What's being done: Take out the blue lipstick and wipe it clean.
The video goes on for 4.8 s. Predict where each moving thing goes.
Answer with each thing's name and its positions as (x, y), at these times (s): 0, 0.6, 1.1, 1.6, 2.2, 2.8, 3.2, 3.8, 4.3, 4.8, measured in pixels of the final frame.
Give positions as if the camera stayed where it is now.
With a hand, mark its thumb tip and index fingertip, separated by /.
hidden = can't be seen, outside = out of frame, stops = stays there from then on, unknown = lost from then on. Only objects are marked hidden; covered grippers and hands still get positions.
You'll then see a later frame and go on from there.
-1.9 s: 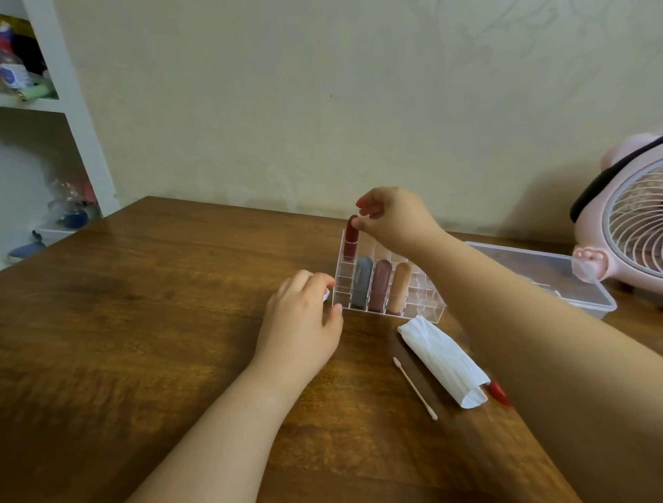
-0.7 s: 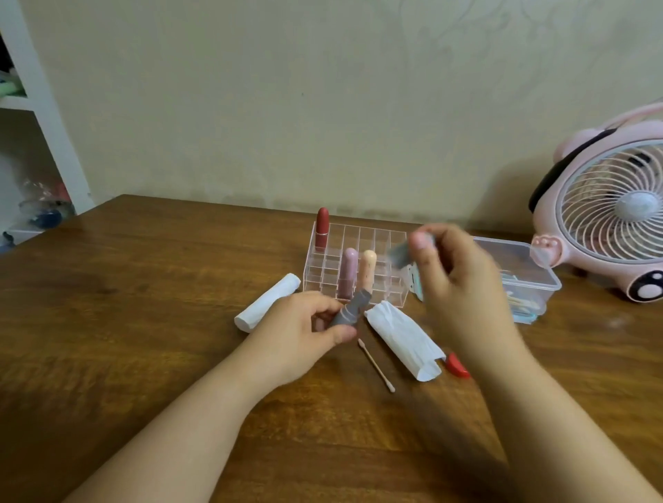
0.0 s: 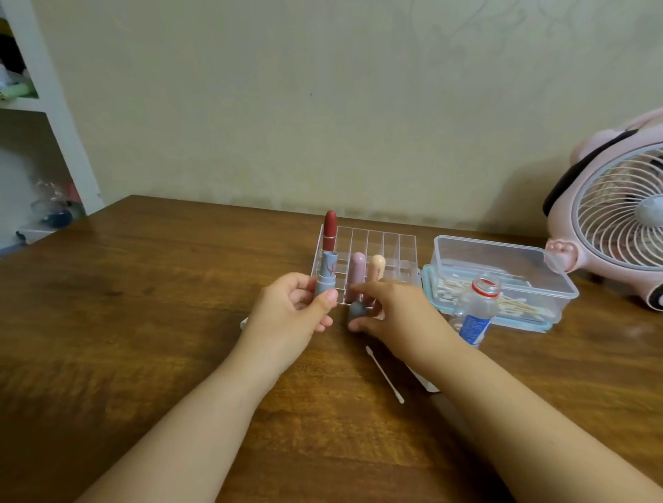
blue lipstick tube: (326, 280) (360, 297) (369, 296) (374, 294) (378, 297) (374, 282) (375, 295) (363, 288) (380, 289) (377, 287)
left hand: (332, 288)/(326, 278) (356, 295)/(384, 304) (363, 298)/(380, 301) (373, 302)/(381, 292) (360, 270)/(409, 302) (381, 303)/(389, 280) (365, 276)/(407, 290) (386, 305)/(365, 298) (364, 281)/(397, 300) (378, 309)/(393, 290)
right hand: (347, 316)/(342, 280) (376, 279)/(358, 272) (379, 279)/(363, 274) (379, 278)/(362, 262) (392, 279)/(366, 273) (384, 268)/(366, 259) (389, 275)/(357, 275) (364, 281)/(350, 261) (390, 272)/(358, 272) (397, 277)/(370, 255)

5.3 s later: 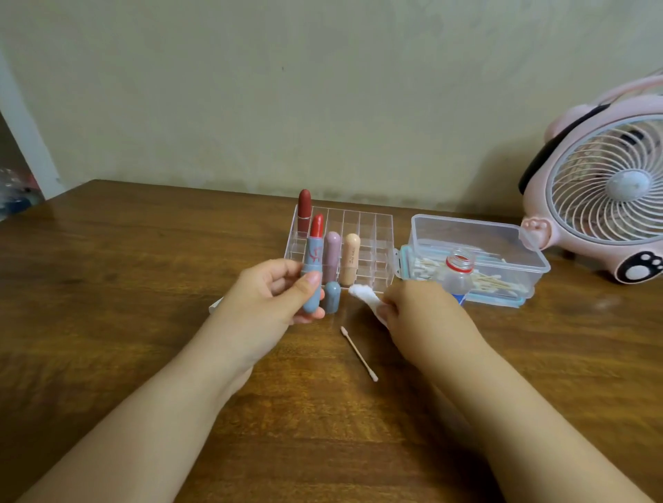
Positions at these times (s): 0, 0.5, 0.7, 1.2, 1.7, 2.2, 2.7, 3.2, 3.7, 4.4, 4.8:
blue lipstick tube: (313, 265) (334, 260) (339, 263) (350, 265) (350, 265) (353, 271) (362, 260) (361, 257) (364, 254) (355, 252) (347, 246)
folded white tissue: (371, 301) (373, 289) (370, 291) (363, 295) (360, 284) (355, 278) (364, 272) (364, 273) (360, 273) (353, 275) (338, 288)
left hand: (319, 273)/(324, 266) (336, 275)/(348, 266) (343, 281)/(355, 271) (353, 288)/(372, 280) (354, 297)/(363, 285) (352, 277)/(380, 298) (352, 273)/(382, 301) (341, 266)/(378, 291) (344, 268)/(373, 287) (357, 297)/(342, 272) (347, 300)/(345, 264)
right hand: (383, 304)/(383, 312) (358, 278)/(365, 277) (360, 278)/(338, 261) (356, 270)/(332, 268) (359, 255)/(325, 267) (359, 242)/(329, 275) (366, 237)/(333, 266) (370, 237)/(333, 265) (366, 234)/(336, 260) (366, 248)/(334, 254) (355, 253)/(353, 282)

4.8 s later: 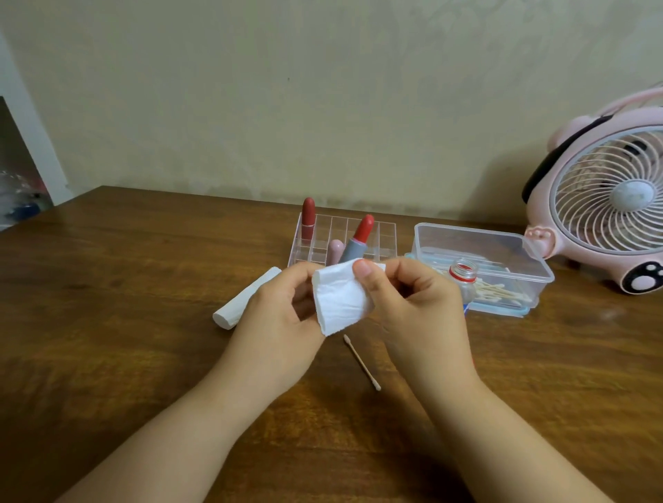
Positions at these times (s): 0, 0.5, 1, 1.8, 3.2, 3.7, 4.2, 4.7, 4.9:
blue lipstick tube: (351, 255) (306, 275) (313, 285) (317, 259) stops
blue lipstick cap: hidden (335, 305) (335, 305) (354, 287) (344, 308) (346, 309) (346, 295) (350, 289) (345, 296)
folded white tissue: (342, 297) (384, 330) (374, 340) (391, 323) (406, 317) (414, 320) (393, 308) (406, 303) (399, 306)
left hand: (350, 308)/(348, 273) (313, 294)/(304, 282) (320, 301)/(308, 288) (343, 311)/(358, 287) (368, 326)/(368, 301) (380, 333)/(372, 298) (340, 288)/(351, 288) (348, 314)/(352, 268) (341, 276)/(352, 292)
right hand: (358, 262)/(357, 291) (377, 287)/(389, 299) (368, 299)/(358, 276) (366, 288)/(352, 284) (360, 309)/(378, 282) (358, 312)/(366, 327) (369, 293)/(371, 291) (373, 296)/(361, 294) (366, 296)/(356, 297)

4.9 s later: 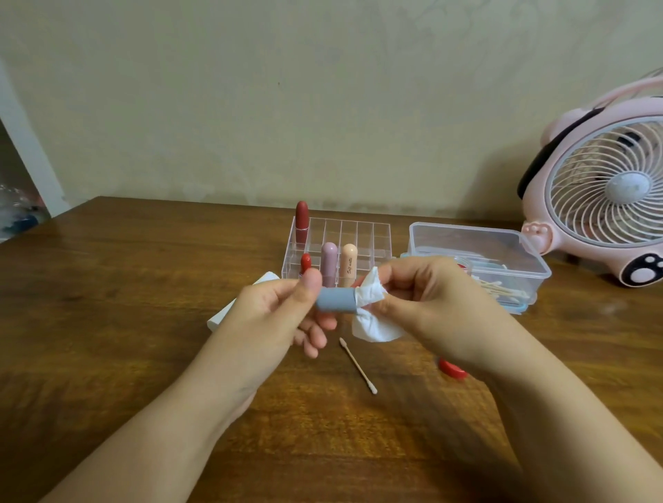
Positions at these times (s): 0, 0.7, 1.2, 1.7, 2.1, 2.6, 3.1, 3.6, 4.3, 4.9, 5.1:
blue lipstick tube: (306, 264) (306, 264) (306, 264) (306, 264) (299, 286) (293, 285) (289, 236) (309, 235) (327, 242) (331, 243) (334, 245)
blue lipstick cap: (336, 300) (300, 306) (291, 328) (291, 319) hidden hidden hidden hidden hidden hidden hidden
folded white tissue: (375, 310) (382, 299) (370, 325) (380, 318) stops
cotton swab: (357, 365) (357, 365) (357, 365) (344, 352) (346, 302) (340, 294) (367, 235) (385, 228) (386, 231) (393, 232) (396, 232)
left hand: (329, 280)/(343, 295) (315, 316)/(320, 293) (304, 334)/(296, 308) (319, 300)/(287, 270) (318, 292)/(294, 271) (312, 294)/(302, 283) (333, 261)/(325, 254) (337, 281)/(342, 261) (342, 292)/(355, 267) (344, 293)/(355, 256) (346, 295)/(362, 269)
right hand: (357, 299)/(347, 300) (372, 284)/(377, 284) (379, 338)/(364, 295) (347, 346)/(353, 348) (352, 299)/(350, 309) (344, 290)/(342, 289) (381, 244)/(375, 243) (387, 230)/(386, 238) (391, 238)/(383, 245) (392, 235)/(386, 244) (396, 237)/(387, 241)

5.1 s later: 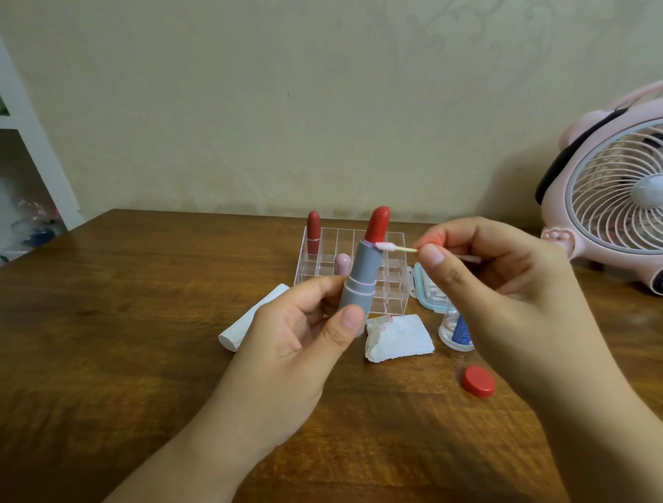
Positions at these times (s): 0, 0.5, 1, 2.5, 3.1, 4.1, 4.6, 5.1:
left hand: (366, 313)/(382, 285) (356, 307)/(382, 277) (357, 307)/(380, 306) (346, 299)/(383, 301) (370, 301)/(390, 299) (358, 302)/(383, 302) (357, 309)/(386, 306) (368, 312)/(387, 309)
right hand: (418, 251)/(409, 256) (413, 256)/(402, 264) (408, 256)/(397, 265) (411, 253)/(403, 260) (415, 257)/(402, 265) (422, 248)/(409, 269) stops

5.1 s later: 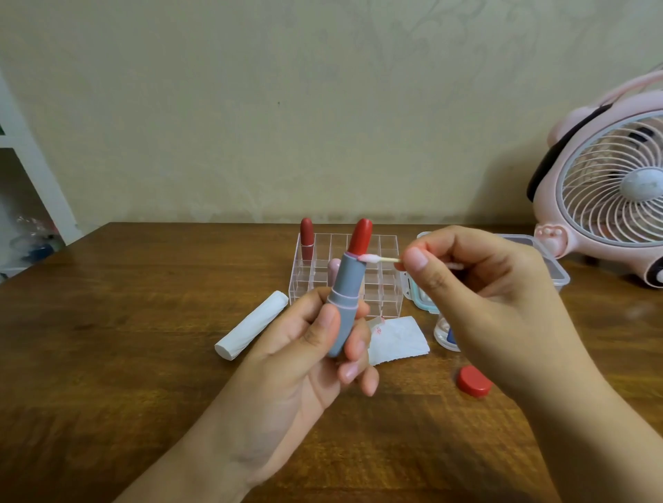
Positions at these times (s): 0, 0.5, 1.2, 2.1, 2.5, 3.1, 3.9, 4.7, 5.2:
blue lipstick tube: (347, 288) (345, 289) (347, 290) (346, 293) (344, 293) (348, 292) (343, 295) (352, 300) (325, 284)
cotton swab: (410, 262) (412, 261) (409, 262) (407, 264) (410, 263) (411, 262) (409, 265) (412, 264) (414, 245)
left hand: (352, 317)/(374, 314) (342, 301)/(388, 310) (348, 311)/(379, 319) (354, 318)/(371, 310) (350, 311)/(371, 304) (347, 308)/(386, 317) (357, 321)/(374, 322) (354, 311)/(393, 331) (323, 290)/(369, 297)
right hand: (396, 248)/(393, 272) (400, 253)/(393, 267) (403, 256)/(393, 264) (392, 256)/(392, 264) (403, 255)/(393, 263) (395, 253)/(396, 274) (395, 258)/(392, 263) (396, 254)/(395, 274) (427, 240)/(400, 254)

